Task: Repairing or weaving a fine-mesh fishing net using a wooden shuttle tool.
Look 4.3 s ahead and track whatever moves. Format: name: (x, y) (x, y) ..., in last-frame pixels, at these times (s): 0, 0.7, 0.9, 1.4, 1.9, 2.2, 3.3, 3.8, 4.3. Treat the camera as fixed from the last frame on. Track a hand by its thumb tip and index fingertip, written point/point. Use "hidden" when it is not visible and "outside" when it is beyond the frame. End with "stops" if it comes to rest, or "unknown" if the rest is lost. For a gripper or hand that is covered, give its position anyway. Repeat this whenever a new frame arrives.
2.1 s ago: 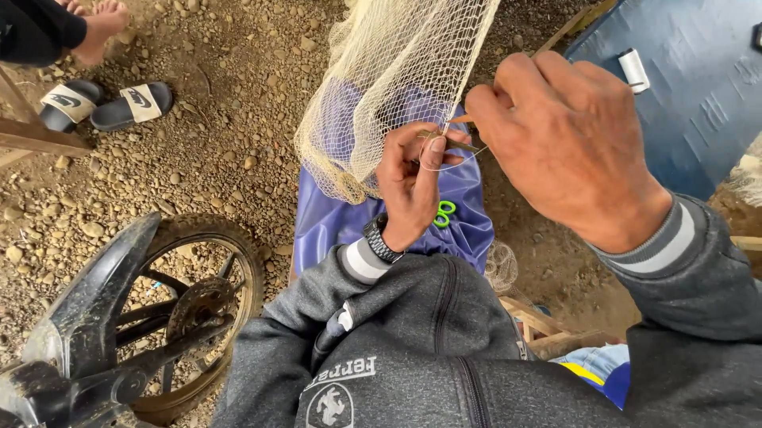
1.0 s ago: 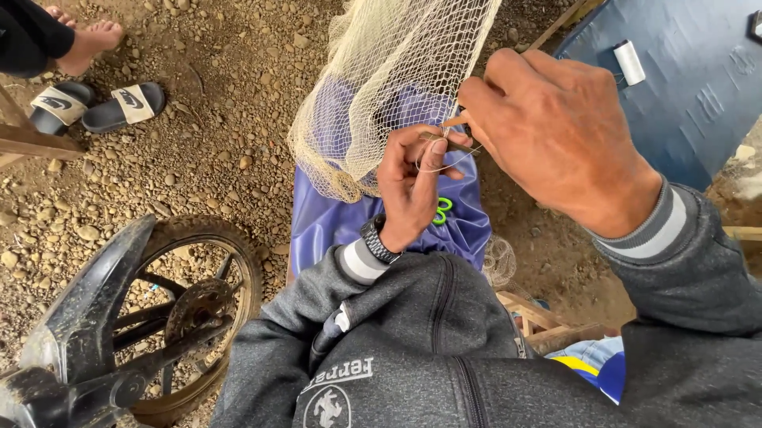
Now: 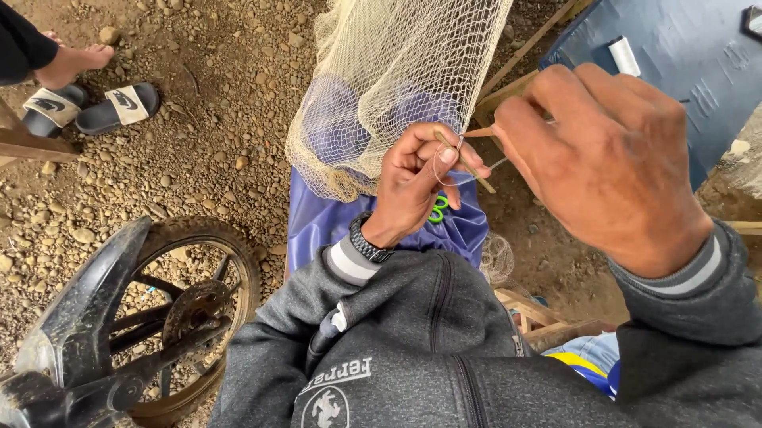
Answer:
right hand: (507, 100)/(532, 134) (514, 97)/(508, 118) (506, 97)/(506, 117) (506, 109)/(506, 125) (503, 113)/(505, 128) (503, 111)/(506, 127) (501, 111)/(504, 127) (504, 109)/(501, 122) (505, 107)/(504, 128)

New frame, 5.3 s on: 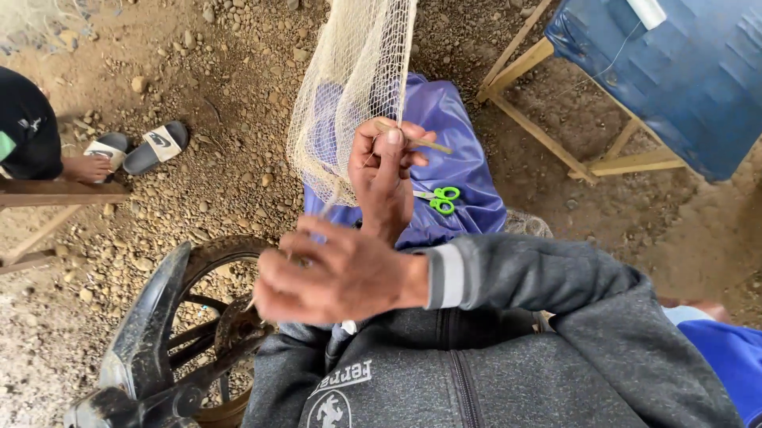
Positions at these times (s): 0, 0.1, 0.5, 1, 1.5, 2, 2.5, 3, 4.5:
cream fine-mesh fishing net: (357, 95) (358, 94) (365, 94) (354, 84) (353, 88) (340, 92) (341, 96) (345, 93) (359, 108)
pointed wooden netting shuttle: (286, 271) (281, 289) (265, 329) (265, 327) (260, 344) (461, 75) (431, 96) (369, 150) (378, 306)
flat bamboo mesh gauge stick: (413, 138) (415, 139) (421, 148) (400, 163) (402, 160) (378, 146) (396, 151) hidden (402, 188)
left hand: (393, 134)/(393, 130) (394, 133)/(393, 127) (400, 146)/(401, 140) (384, 168)/(376, 156) (370, 163)/(378, 156) (364, 145)/(367, 146) (370, 147)/(378, 151) (378, 160)/(381, 150) (378, 181)/(387, 179)
right hand: (262, 284)/(280, 284) (247, 312)/(263, 323) (234, 345)/(238, 355) (274, 346)/(266, 343) (279, 338)/(269, 339) (395, 130)/(434, 135) (403, 93)/(420, 105) (372, 163)/(380, 139) (384, 283)/(363, 264)

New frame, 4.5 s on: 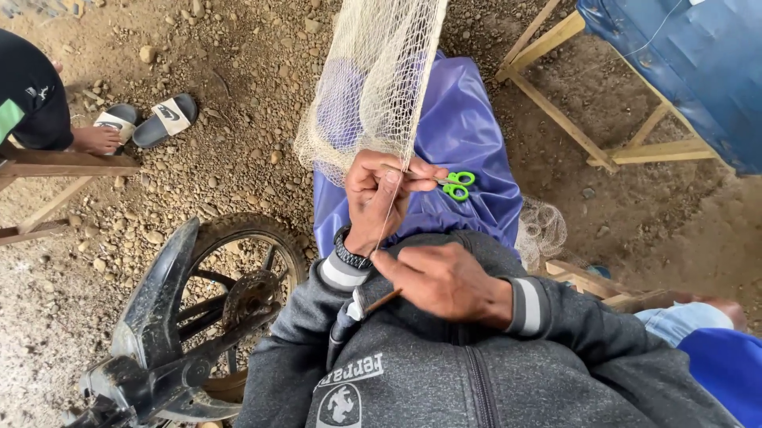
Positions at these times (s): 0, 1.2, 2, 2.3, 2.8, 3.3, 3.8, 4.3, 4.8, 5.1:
cream fine-mesh fishing net: (375, 89) (348, 77) (348, 76) (350, 77) (355, 73) (354, 76) (366, 98) (367, 78) (347, 71) (349, 73)
pointed wooden netting shuttle: (387, 297) (393, 119) (391, 126) (407, 116) (387, 199) (372, 260) (360, 310) (318, 295) (401, 152) (410, 151)
flat bamboo mesh gauge stick: (417, 176) (402, 153) (404, 152) (406, 153) (404, 149) (403, 145) (402, 188) (408, 170) (393, 132) (393, 131)
left hand: (392, 168)/(401, 166) (369, 142)/(376, 145) (368, 145)/(378, 143) (374, 144)/(382, 147) (385, 151)/(379, 137) (377, 139)/(383, 135) (392, 194)/(397, 184) (387, 188)/(393, 177) (354, 139)/(370, 127) (359, 140)/(371, 125)
right hand: (394, 274)/(373, 254) (399, 89)/(421, 103) (413, 103)/(402, 108) (421, 94)/(420, 94) (347, 180)/(370, 177) (398, 242)/(385, 228) (375, 280)/(356, 265) (327, 271)/(311, 240) (435, 163)/(411, 145) (434, 163)/(425, 157)

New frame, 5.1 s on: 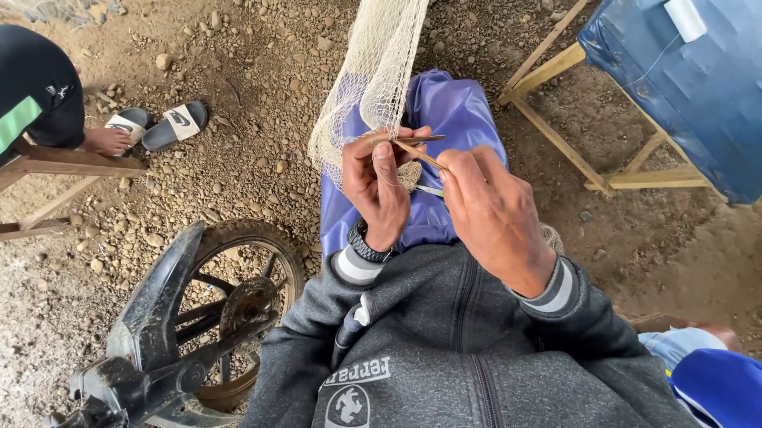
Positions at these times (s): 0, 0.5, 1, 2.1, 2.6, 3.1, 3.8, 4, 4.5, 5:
cream fine-mesh fishing net: (373, 83) (368, 79) (366, 74) (365, 77) (369, 78) (367, 72) (329, 107) (365, 95) (370, 73) (379, 78)
pointed wooden netting shuttle: (426, 158) (404, 138) (400, 130) (403, 132) (399, 133) (388, 121) (364, 108) (338, 46) (456, 39) (441, 145)
flat bamboo mesh gauge stick: (411, 139) (410, 130) (407, 123) (408, 124) (382, 125) (391, 130) (405, 138) (409, 140) (383, 135) (405, 146)
left hand: (379, 146)/(390, 133) (378, 135)/(390, 127) (376, 127)/(388, 123) (378, 126)/(389, 124) (376, 130)/(384, 126) (380, 132)/(388, 127) (366, 132)/(367, 121) (394, 149)/(400, 138) (381, 143)/(386, 131) (397, 155)/(398, 143)
right hand: (449, 171)/(440, 164) (435, 168)/(413, 145) (428, 150)/(407, 137) (414, 143)/(404, 141) (406, 134)/(394, 132) (401, 151)/(387, 147) (327, 68)/(352, 88) (297, 3)/(347, 50) (417, 120)/(418, 128) (426, 157)/(401, 143)

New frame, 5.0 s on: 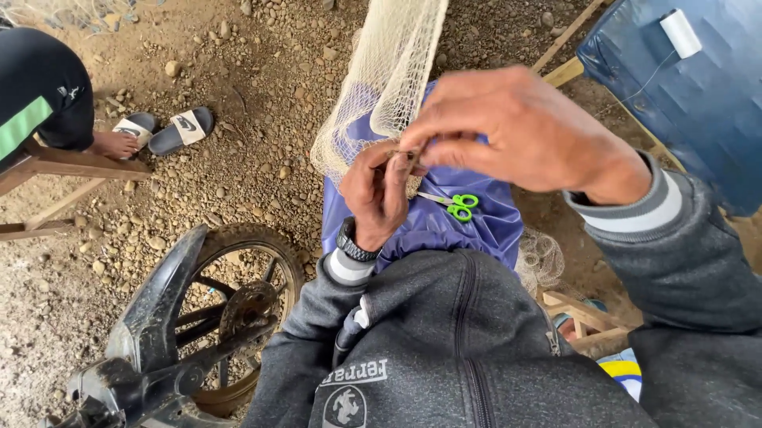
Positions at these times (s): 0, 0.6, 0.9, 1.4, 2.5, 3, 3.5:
cream fine-mesh fishing net: (381, 86) (386, 85) (390, 89) (398, 99) (390, 71) (364, 109) (396, 47)
pointed wooden netting shuttle: (439, 150) (425, 242) (419, 279) (404, 280) (395, 267) (329, 76) outside
flat bamboo mesh gauge stick: (405, 151) (416, 165) (422, 171) (425, 187) (429, 137) (412, 108) (441, 94)
left hand: (397, 160)/(398, 149) (400, 165)/(408, 158) (405, 170)/(411, 160) (409, 184)/(421, 180) (409, 130)/(417, 126) (440, 101)/(434, 92) (421, 86)/(427, 82)
right hand: (424, 161)/(401, 147) (560, 220)/(524, 201) (423, 264)/(406, 241) (415, 261)/(392, 242) (414, 236)/(411, 230) (372, 78)/(389, 81) outside/(614, 19)

